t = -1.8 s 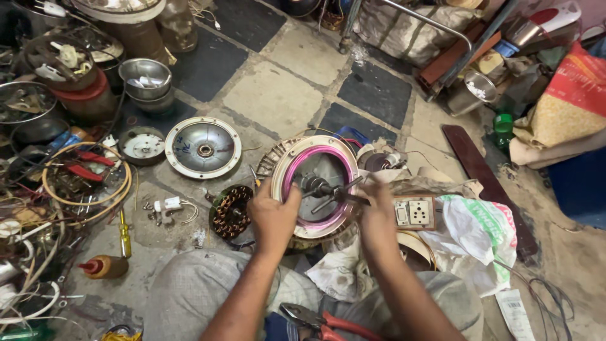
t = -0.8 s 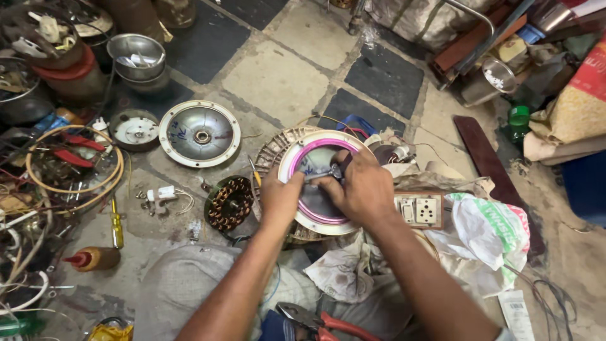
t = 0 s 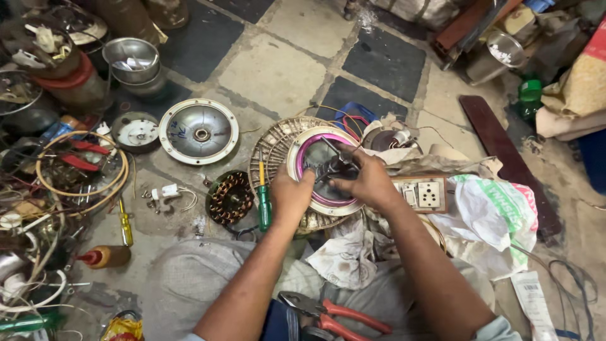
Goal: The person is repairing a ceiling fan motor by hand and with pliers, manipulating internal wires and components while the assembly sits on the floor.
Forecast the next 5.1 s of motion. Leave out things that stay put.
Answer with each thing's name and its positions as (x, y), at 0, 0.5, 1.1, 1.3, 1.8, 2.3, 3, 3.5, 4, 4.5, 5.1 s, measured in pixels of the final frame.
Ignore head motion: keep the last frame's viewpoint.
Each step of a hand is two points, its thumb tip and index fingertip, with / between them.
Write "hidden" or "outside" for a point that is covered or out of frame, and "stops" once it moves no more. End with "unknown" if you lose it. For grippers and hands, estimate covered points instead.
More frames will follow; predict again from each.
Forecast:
left hand: (309, 170)/(290, 160) (325, 190)/(310, 172) (324, 186)/(317, 169) (323, 186)/(317, 170) (325, 190)/(320, 163) (328, 189)/(317, 167) (331, 191)/(318, 170) (329, 189)/(319, 164) (329, 189)/(319, 168) (329, 185)/(319, 161) (330, 186)/(318, 169)
right hand: (333, 183)/(343, 145) (338, 184)/(339, 155) (335, 184)/(335, 164) (333, 185)/(337, 162) (334, 185)/(336, 153) (357, 172)/(329, 142) (343, 179)/(322, 148) (341, 177)/(324, 146) (333, 178)/(343, 153) (324, 175)/(345, 161) (349, 169)/(327, 135)

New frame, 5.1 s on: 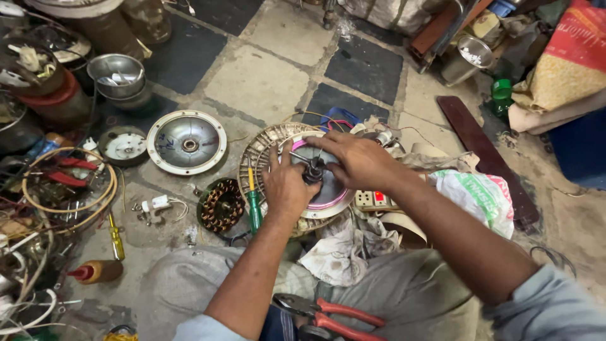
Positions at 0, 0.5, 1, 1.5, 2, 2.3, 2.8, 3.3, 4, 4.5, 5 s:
left hand: (318, 187)/(305, 172) (320, 191)/(307, 162) (318, 190)/(306, 169) (317, 192)/(307, 169) (310, 175)/(306, 161) (319, 193)/(306, 173) (321, 189)/(308, 168) (320, 189)/(309, 167) (317, 191)/(308, 167) (316, 194)/(308, 160) (297, 172)/(296, 152)
right hand: (334, 169)/(311, 137) (336, 179)/(296, 168) (324, 184)/(335, 161) (312, 172)/(327, 150) (305, 163)/(321, 155) (329, 175)/(313, 142) (329, 183)/(327, 160) (309, 180)/(334, 172) (320, 174)/(331, 142) (338, 156)/(331, 157) (339, 153)/(331, 158)

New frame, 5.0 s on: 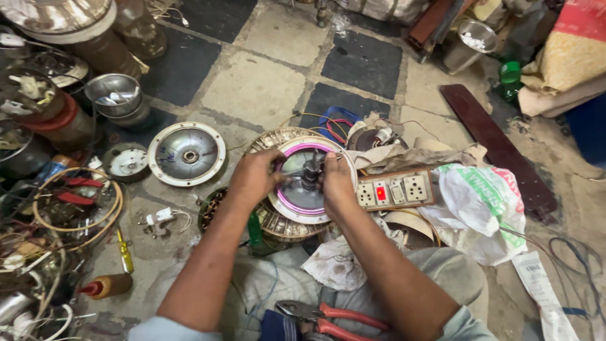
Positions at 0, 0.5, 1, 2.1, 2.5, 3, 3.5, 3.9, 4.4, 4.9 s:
left hand: (286, 178)/(284, 158) (287, 186)/(286, 153) (307, 181)/(307, 162) (312, 179)/(310, 162) (310, 184)/(308, 167) (320, 177)/(306, 164) (319, 172)/(302, 160) (264, 176)/(270, 169) (294, 199)/(296, 175) (303, 202)/(299, 180)
right hand: (329, 155)/(322, 160) (326, 157)/(318, 159) (311, 141)/(304, 145) (336, 172)/(306, 145) (320, 192)/(302, 165) (320, 190)/(326, 163) (315, 214)/(325, 191) (324, 203)/(341, 168) (306, 194)/(317, 177) (306, 194)/(314, 178)

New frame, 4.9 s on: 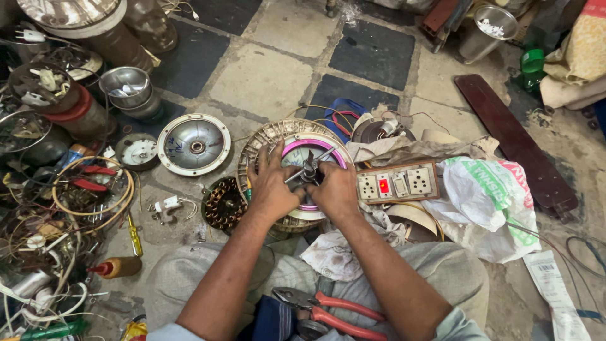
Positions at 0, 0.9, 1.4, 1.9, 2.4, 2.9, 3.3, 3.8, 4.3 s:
metal bearing puller with T-handle: (310, 170) (315, 172) (318, 169) (317, 167) (317, 163) (322, 162) (321, 164) (316, 170) (314, 172)
left hand: (304, 195)/(300, 172) (325, 158)/(313, 163) (325, 154)/(318, 159) (324, 156)/(309, 148) (324, 154)/(313, 142) (327, 157)/(313, 144) (330, 157)/(310, 145) (286, 154)/(291, 151) (298, 161)/(290, 153)
right hand: (307, 187)/(316, 171) (321, 198)/(329, 194) (301, 214)/(303, 202) (311, 192)/(320, 161) (308, 178)/(318, 155) (320, 159)/(320, 161) (312, 178)/(322, 167) (305, 188)/(321, 171) (307, 189)/(321, 174)

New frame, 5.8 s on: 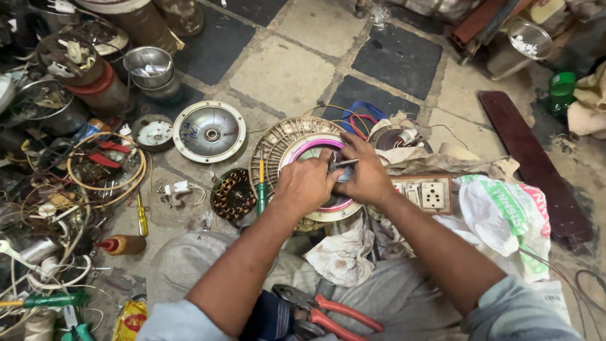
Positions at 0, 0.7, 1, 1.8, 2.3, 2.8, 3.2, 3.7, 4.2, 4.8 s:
metal bearing puller with T-handle: (332, 166) (337, 165) (332, 170) (327, 170) (327, 168) (326, 165) (324, 168) (321, 169) (322, 165) (318, 163)
left hand: (340, 173)/(326, 150) (345, 168)/(325, 152) (326, 164)/(314, 153) (307, 172)/(300, 167) (315, 173)/(305, 161) (312, 161)/(310, 153) (311, 160)/(308, 150) (324, 191)/(303, 166) (334, 193)/(317, 166) (313, 184)/(312, 146)
right hand: (333, 183)/(338, 151) (343, 178)/(346, 166) (327, 189)/(340, 174) (311, 181)/(341, 181) (318, 189)/(335, 184) (314, 189)/(324, 167) (321, 189)/(334, 157) (333, 191)/(340, 167) (315, 159)/(316, 145) (303, 148)/(308, 146)

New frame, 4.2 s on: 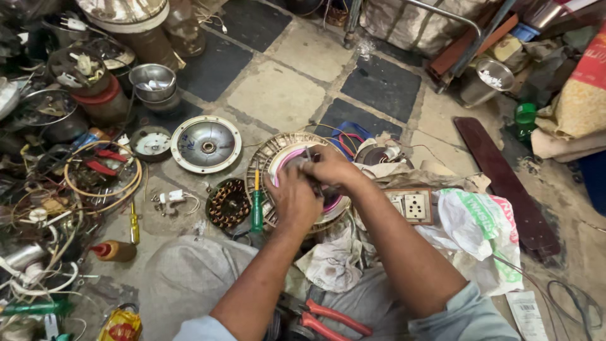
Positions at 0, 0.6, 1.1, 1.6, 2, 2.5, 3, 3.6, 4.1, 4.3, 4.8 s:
white fan motor cover with pink ring: (309, 183) (307, 173) (308, 176) (314, 177) (317, 180) (315, 182) (314, 182) (316, 175) (320, 176) (316, 169) (316, 166)
metal bearing puller with T-handle: (311, 170) (307, 168) (310, 169) (311, 168) (313, 170) (310, 173) (312, 169) (313, 163) (312, 167) (317, 162) (316, 156)
left hand: (321, 195)/(306, 170) (301, 188)/(302, 154) (297, 187)/(314, 158) (297, 170)/(287, 154) (313, 190)/(304, 164) (314, 194)/(309, 160) (311, 199)/(314, 162) (308, 181)/(296, 144) (306, 185)/(305, 156) (308, 174)/(304, 148) (307, 172)/(304, 143)
right hand: (305, 164)/(305, 153) (294, 153)/(298, 152) (298, 164)/(302, 160) (304, 150)/(318, 154) (304, 152)/(309, 155) (301, 163)/(303, 163) (301, 159)/(305, 156) (306, 148)/(308, 149) (307, 150)/(313, 151) (306, 146)/(309, 148) (305, 141)/(310, 140)

